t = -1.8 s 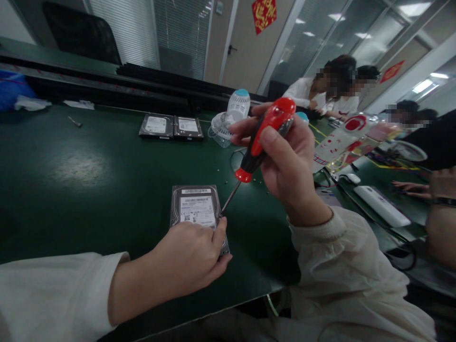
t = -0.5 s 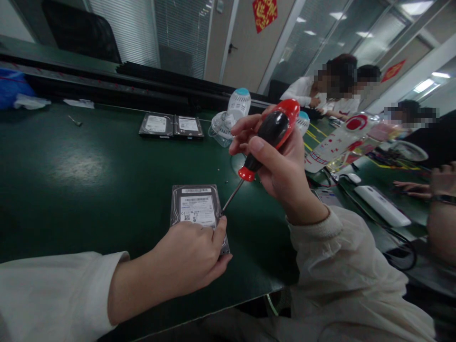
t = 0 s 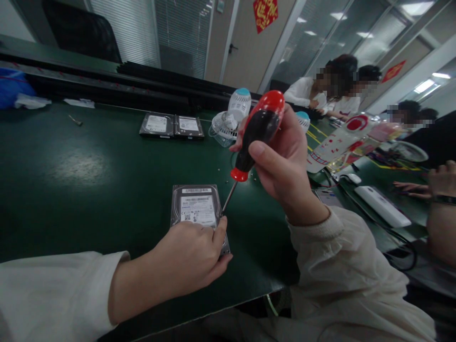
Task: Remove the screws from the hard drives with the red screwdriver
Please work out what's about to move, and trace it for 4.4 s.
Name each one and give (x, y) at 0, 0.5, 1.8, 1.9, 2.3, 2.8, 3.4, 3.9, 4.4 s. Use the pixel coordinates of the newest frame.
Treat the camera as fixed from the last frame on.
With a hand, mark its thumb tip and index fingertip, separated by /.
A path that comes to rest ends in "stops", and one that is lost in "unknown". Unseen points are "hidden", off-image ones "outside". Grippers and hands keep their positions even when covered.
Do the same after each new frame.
red and black screwdriver: (251, 145) (259, 147) (254, 145) (251, 145) (264, 152) (269, 156) (267, 153) (269, 156) (265, 153)
right hand: (252, 145)/(256, 115) (268, 145)/(248, 105) (273, 132)/(257, 106) (263, 131)/(259, 108) (260, 140)/(262, 109) (260, 138)/(267, 125) (270, 132)/(266, 125) (260, 139)/(267, 124) (267, 133)/(258, 113)

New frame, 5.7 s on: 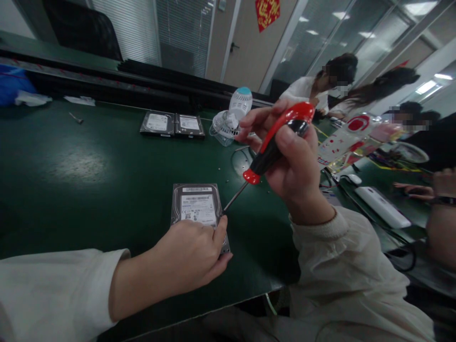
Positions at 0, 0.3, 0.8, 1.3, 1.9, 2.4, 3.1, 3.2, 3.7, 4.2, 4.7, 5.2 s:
red and black screwdriver: (269, 152) (258, 146) (264, 151) (262, 146) (266, 146) (269, 148) (271, 150) (278, 150) (269, 146) (273, 145) (269, 144) (268, 143)
right hand: (277, 132)/(274, 112) (273, 141)/(262, 102) (277, 142)/(257, 101) (274, 129)/(262, 108) (270, 143)/(260, 103) (274, 140)/(263, 98) (268, 139)/(265, 116) (271, 141)/(275, 117) (269, 135)/(276, 108) (277, 132)/(270, 110) (277, 129)/(263, 105) (280, 126)/(262, 102)

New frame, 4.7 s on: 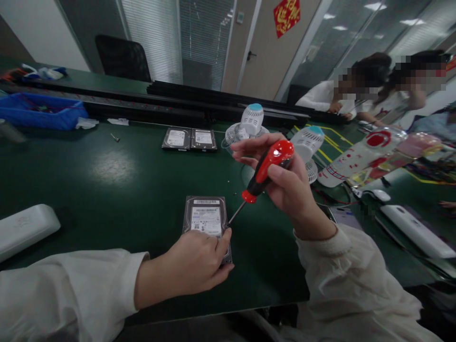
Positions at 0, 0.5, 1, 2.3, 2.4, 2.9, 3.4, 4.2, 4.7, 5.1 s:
right hand: (264, 169)/(255, 146) (266, 167)/(255, 143) (263, 173)/(260, 149) (267, 169)/(251, 144) (260, 169)/(253, 148) (266, 173)/(250, 148) (271, 172)/(249, 146) (257, 175)/(266, 154) (247, 180)/(259, 158) (252, 177)/(255, 155)

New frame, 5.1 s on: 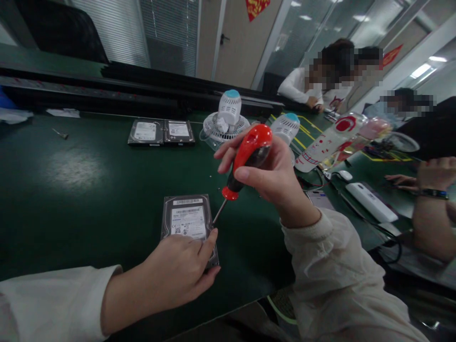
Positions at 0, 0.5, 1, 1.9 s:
right hand: (233, 172)/(235, 146) (240, 173)/(231, 140) (252, 174)/(223, 127) (248, 173)/(241, 137)

